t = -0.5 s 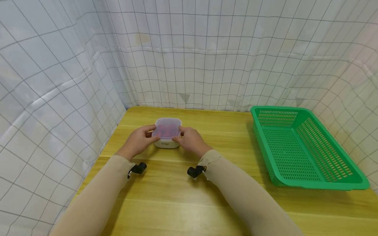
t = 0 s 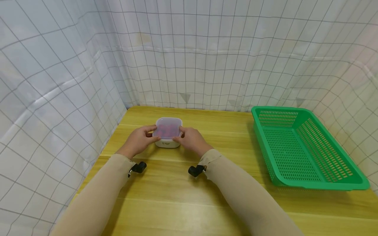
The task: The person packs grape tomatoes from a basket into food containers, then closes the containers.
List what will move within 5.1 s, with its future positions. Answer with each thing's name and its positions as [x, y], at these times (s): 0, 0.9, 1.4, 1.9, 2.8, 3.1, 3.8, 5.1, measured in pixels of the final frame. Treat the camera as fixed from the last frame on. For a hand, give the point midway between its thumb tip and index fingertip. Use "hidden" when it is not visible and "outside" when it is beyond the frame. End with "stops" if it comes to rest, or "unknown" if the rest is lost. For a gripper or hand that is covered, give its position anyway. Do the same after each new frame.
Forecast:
left hand: [154, 132] [153, 132] [151, 131] [153, 133] [155, 128] [155, 128] [158, 123] [159, 122]

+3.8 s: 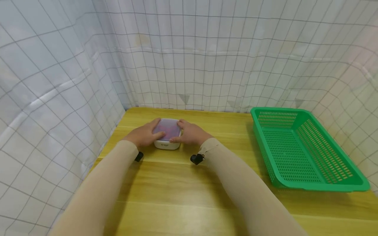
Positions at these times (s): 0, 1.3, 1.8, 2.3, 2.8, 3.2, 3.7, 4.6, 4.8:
left hand: [157, 125] [158, 123] [157, 124] [161, 126] [161, 128] [158, 134] [153, 132] stops

